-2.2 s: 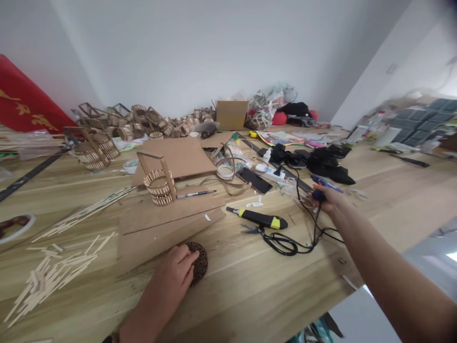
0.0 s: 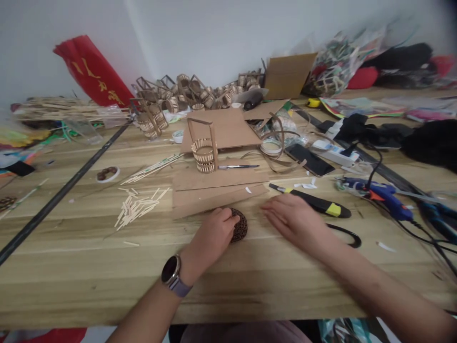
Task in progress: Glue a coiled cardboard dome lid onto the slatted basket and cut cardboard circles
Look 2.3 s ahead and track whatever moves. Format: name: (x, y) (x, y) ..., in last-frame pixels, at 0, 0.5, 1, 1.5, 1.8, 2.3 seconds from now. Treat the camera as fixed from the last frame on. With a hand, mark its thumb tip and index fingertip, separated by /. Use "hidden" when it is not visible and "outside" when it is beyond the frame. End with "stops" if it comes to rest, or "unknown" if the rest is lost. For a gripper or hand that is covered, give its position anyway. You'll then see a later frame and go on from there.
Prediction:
coiled cardboard dome lid: (238, 225) (230, 225) (229, 224) (234, 210) (234, 210) (235, 206)
left hand: (232, 225)/(241, 224) (216, 208)/(225, 199) (216, 209)/(220, 210) (224, 202)/(222, 194) (234, 209)/(236, 206) (236, 210)/(237, 205)
right hand: (268, 212)/(263, 212) (237, 220)/(230, 218) (234, 226)/(230, 226) (240, 212)/(234, 207) (240, 214)/(235, 206) (243, 211)/(240, 207)

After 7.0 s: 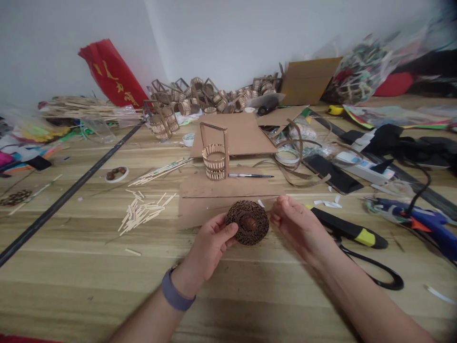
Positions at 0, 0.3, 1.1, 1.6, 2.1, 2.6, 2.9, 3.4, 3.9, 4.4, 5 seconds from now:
coiled cardboard dome lid: (248, 222) (250, 227) (244, 230) (245, 231) (242, 227) (243, 227) (243, 229) (244, 229) (245, 227) (244, 233) (246, 232)
right hand: (280, 201)/(283, 209) (265, 210)/(261, 227) (248, 221)/(249, 233) (250, 221)/(249, 235) (249, 223)/(244, 228) (250, 225)/(244, 227) (251, 226)/(244, 229) (253, 228)/(248, 230) (254, 225)/(249, 227) (249, 224)/(247, 237) (255, 223)/(252, 233)

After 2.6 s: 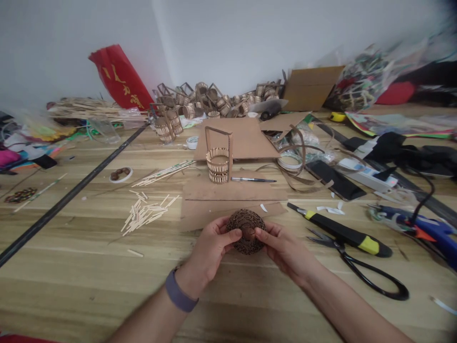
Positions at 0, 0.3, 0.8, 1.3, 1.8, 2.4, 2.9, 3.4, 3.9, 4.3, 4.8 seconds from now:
coiled cardboard dome lid: (246, 232) (246, 233) (247, 233) (248, 232) (247, 238) (250, 237) (251, 238) (251, 243) (248, 237) (249, 237) (247, 232)
left hand: (246, 232)/(240, 219) (247, 232)/(240, 218) (248, 234)/(243, 221) (247, 232)/(245, 225) (250, 234)/(248, 227) (246, 231)/(247, 224) (244, 230)/(246, 227) (244, 228)/(247, 232) (249, 236)/(245, 223) (249, 237)/(245, 224) (248, 237)/(243, 220)
right hand: (254, 230)/(247, 231) (254, 231)/(247, 234) (256, 233)/(251, 235) (257, 230)/(252, 232) (252, 229)/(249, 242) (259, 228)/(255, 238) (260, 222)/(254, 230) (257, 224)/(251, 231) (257, 233)/(249, 229) (258, 235)/(252, 231) (256, 233)/(247, 225)

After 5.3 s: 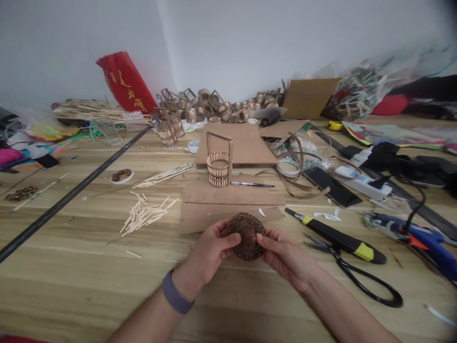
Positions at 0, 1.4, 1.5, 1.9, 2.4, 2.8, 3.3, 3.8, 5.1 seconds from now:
left hand: (245, 237)/(241, 222) (241, 229)/(245, 231) (241, 229)/(244, 231) (244, 237)/(245, 229) (247, 240)/(246, 230) (248, 240)/(244, 226) (248, 240)/(246, 228) (242, 230)/(245, 225) (236, 222)/(244, 231)
right hand: (256, 238)/(248, 232) (259, 231)/(252, 235) (259, 232)/(254, 235) (259, 232)/(255, 236) (258, 234)/(255, 238) (256, 232)/(251, 237) (255, 233)/(249, 237) (261, 220)/(248, 224) (257, 223)/(251, 237)

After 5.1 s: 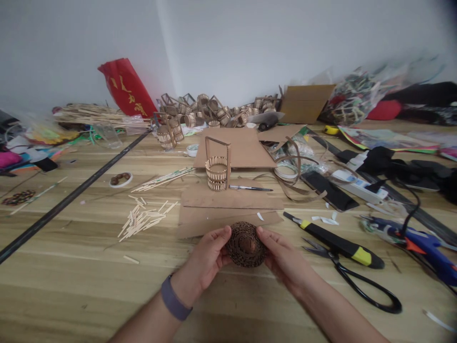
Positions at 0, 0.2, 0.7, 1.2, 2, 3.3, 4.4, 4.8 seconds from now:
coiled cardboard dome lid: (246, 244) (247, 243) (243, 240) (245, 240) (246, 243) (246, 240) (248, 253) (249, 259)
left hand: (234, 226)/(242, 235) (241, 236)/(244, 233) (242, 239)/(241, 231) (241, 238)/(242, 231) (244, 242)/(242, 231) (237, 230)/(242, 233) (240, 234)/(245, 241) (241, 236)/(244, 246)
right hand: (255, 227)/(249, 242) (258, 225)/(248, 240) (252, 235)/(248, 237) (254, 234)/(250, 237) (257, 232)/(252, 244) (261, 226)/(249, 232) (258, 232)/(253, 239) (255, 234)/(257, 247)

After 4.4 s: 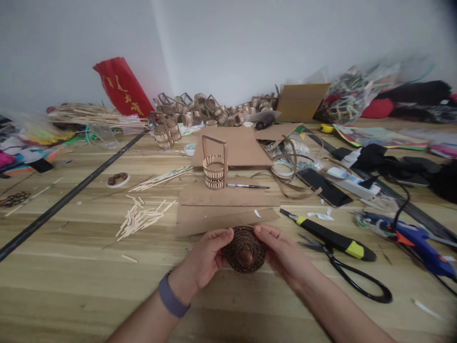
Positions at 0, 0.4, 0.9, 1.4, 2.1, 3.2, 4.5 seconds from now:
coiled cardboard dome lid: (245, 249) (246, 255) (244, 247) (243, 244) (243, 244) (240, 232) (214, 159)
left hand: (237, 231)/(242, 237) (238, 232)/(241, 242) (239, 234)/(243, 237) (242, 240)/(240, 231) (243, 243)/(242, 232) (234, 227)/(234, 221) (210, 154)/(211, 151)
right hand: (254, 228)/(250, 235) (252, 230)/(254, 243) (252, 229)/(246, 243) (250, 229)/(248, 244) (249, 231)/(243, 240) (254, 223)/(243, 228) (254, 221)/(243, 232)

